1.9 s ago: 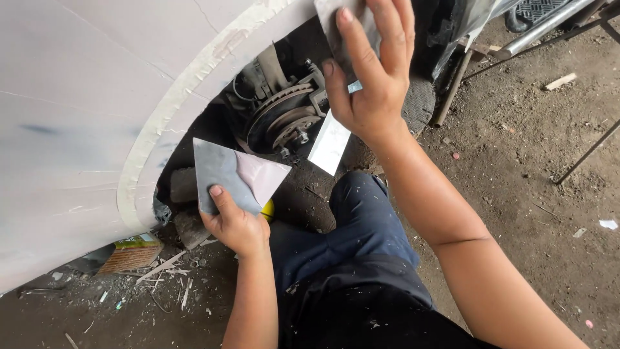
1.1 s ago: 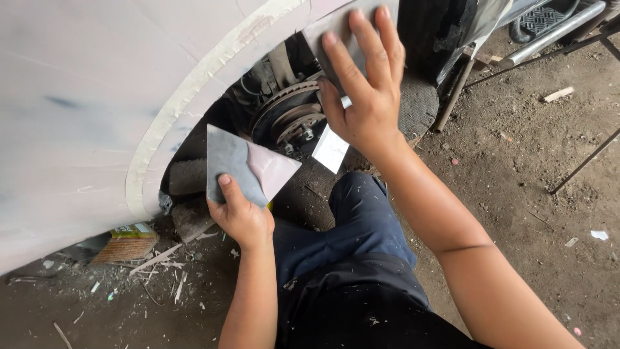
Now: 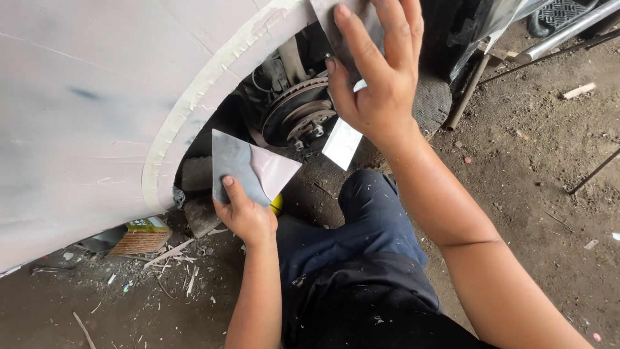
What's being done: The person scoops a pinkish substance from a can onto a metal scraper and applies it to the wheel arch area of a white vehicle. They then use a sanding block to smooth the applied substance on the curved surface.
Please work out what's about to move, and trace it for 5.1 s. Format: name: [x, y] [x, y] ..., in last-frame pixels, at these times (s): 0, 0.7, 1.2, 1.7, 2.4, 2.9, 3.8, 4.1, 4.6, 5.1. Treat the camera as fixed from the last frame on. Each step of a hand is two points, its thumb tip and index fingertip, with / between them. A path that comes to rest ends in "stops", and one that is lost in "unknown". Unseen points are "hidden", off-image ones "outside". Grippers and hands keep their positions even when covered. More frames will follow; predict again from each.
angled metal plate with pink filler: [248, 168] [247, 172] [247, 176] [246, 180] [224, 202] [235, 205] [235, 208] [232, 215] [273, 216] [321, 206]
rectangular metal spreader: [347, 31] [324, 43] [304, 50] [284, 75] [300, 147] [248, 92] [230, 118] [234, 115] [330, 229] [344, 214]
left hand: [224, 179]/[222, 162] [225, 183]/[223, 166] [225, 186]/[226, 171] [222, 191]/[225, 175] [203, 220]/[204, 202] [212, 219]/[215, 202] [216, 220]/[220, 205] [211, 227]/[216, 210] [246, 220]/[259, 200] [315, 219]/[314, 205]
right hand: [339, 59]/[341, 17] [312, 76]/[305, 40] [298, 94]/[279, 62] [286, 119]/[255, 93] [307, 184]/[287, 165] [267, 122]/[229, 99] [244, 154]/[210, 142] [243, 142]/[211, 133] [339, 255]/[316, 235] [351, 257]/[332, 237]

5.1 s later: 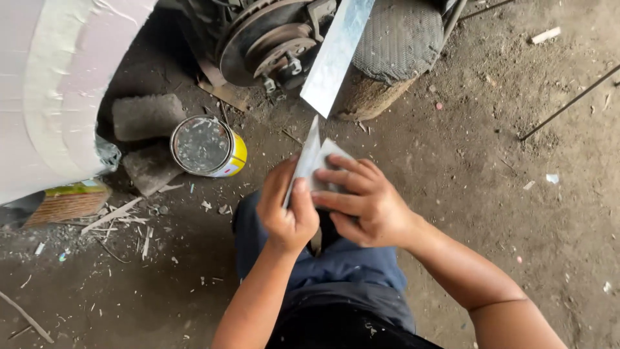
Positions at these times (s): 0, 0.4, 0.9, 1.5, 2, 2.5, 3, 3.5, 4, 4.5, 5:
angled metal plate with pink filler: [305, 163] [241, 208] [128, 261] [88, 268] [149, 237] [135, 231] [126, 238] [122, 242] [121, 244] [118, 244] [67, 261]
rectangular metal spreader: [331, 171] [288, 234] [202, 243] [201, 209] [162, 96] [172, 84] [152, 91] [135, 95] [135, 95] [126, 112] [122, 252]
left hand: [299, 178]/[297, 162] [220, 218]/[225, 194] [111, 288]/[114, 256] [38, 284]/[55, 251] [114, 243]/[127, 221] [99, 237]/[112, 213] [89, 246]/[101, 222] [86, 253]/[95, 228] [88, 255]/[100, 231] [83, 256]/[93, 233] [54, 286]/[59, 259]
right hand: [338, 218]/[318, 198] [327, 262]/[294, 259] [227, 271]/[189, 260] [214, 235]/[210, 189] [199, 138]/[146, 120] [197, 119]/[146, 102] [184, 123]/[129, 110] [170, 128]/[118, 121] [169, 130]/[122, 123] [145, 135]/[108, 134] [156, 280]/[112, 272]

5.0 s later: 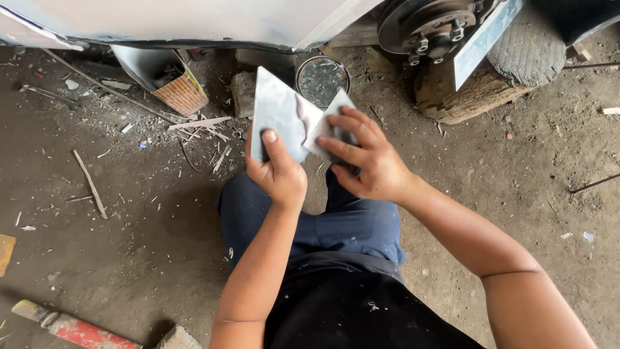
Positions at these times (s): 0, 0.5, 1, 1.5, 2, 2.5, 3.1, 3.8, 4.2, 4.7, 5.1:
angled metal plate with pink filler: [280, 118] [245, 129] [251, 131] [253, 131] [250, 136] [254, 139] [253, 143] [272, 141] [286, 136] [260, 129] [254, 124]
rectangular metal spreader: [331, 128] [381, 25] [385, 22] [389, 15] [360, 23] [350, 32] [342, 39] [330, 146] [314, 160] [340, 123] [325, 127]
left hand: [268, 134]/[266, 117] [224, 140]/[223, 121] [231, 139]/[229, 122] [232, 140]/[231, 124] [230, 143]/[231, 127] [235, 146]/[231, 129] [233, 150]/[234, 137] [247, 143]/[251, 129] [277, 153]/[275, 138] [237, 135]/[242, 123] [240, 138]/[244, 129]
right hand: [339, 168]/[322, 140] [381, 57]/[366, 33] [385, 52]/[370, 28] [398, 43]/[379, 11] [366, 42]/[347, 25] [350, 54]/[333, 39] [342, 59]/[327, 45] [342, 173]/[319, 148] [326, 193]/[305, 174] [344, 155]/[327, 132] [328, 164]/[308, 150]

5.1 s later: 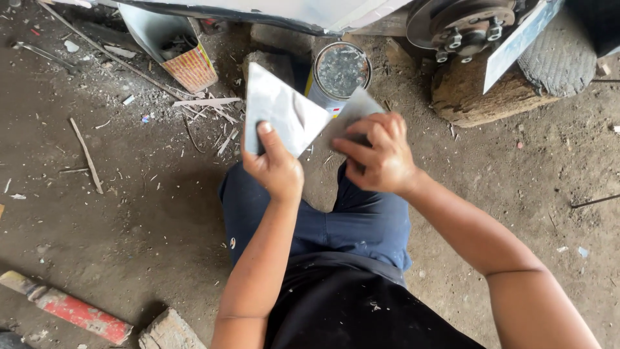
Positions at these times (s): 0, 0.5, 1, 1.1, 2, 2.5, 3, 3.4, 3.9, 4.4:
angled metal plate with pink filler: [280, 111] [276, 124] [279, 125] [281, 125] [319, 131] [439, 94] hidden hidden hidden hidden
rectangular metal spreader: [355, 121] [382, 36] [395, 26] [393, 37] [374, 149] [500, 86] hidden hidden hidden hidden
left hand: [265, 125]/[267, 116] [261, 132]/[261, 121] [265, 133]/[262, 121] [266, 133]/[266, 122] [303, 125]/[310, 113] [427, 108]/[429, 88] unknown
right hand: [352, 160]/[335, 144] [374, 62]/[358, 49] [385, 53]/[371, 38] [386, 58]/[372, 46] [387, 178]/[367, 152] [489, 145]/[498, 91] unknown

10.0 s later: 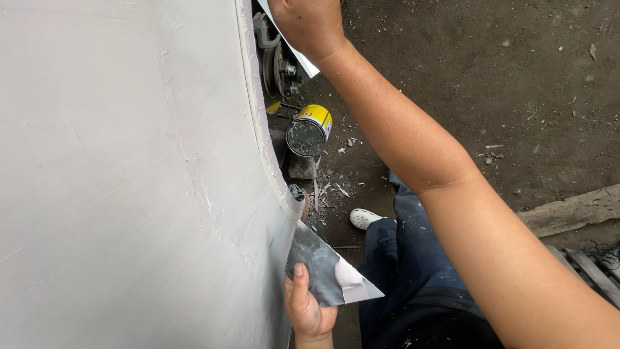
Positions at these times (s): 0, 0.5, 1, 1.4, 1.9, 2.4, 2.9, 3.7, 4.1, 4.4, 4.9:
angled metal plate with pink filler: [325, 271] [329, 275] [332, 278] [332, 282] [332, 290] [333, 294] [335, 298] [333, 310] [334, 314] stops
rectangular metal spreader: hidden hidden [283, 20] [279, 35] [279, 57] [277, 76] [274, 90] [275, 120] [277, 138] [278, 151] [284, 168]
left hand: [299, 266]/[305, 248] [303, 269]/[309, 252] [306, 271]/[312, 253] [306, 276]/[310, 258] [307, 285]/[313, 267] [307, 290]/[312, 273] [310, 294]/[315, 276] [309, 305]/[314, 288] [312, 309]/[316, 293] [314, 312]/[319, 296] [317, 312]/[322, 298]

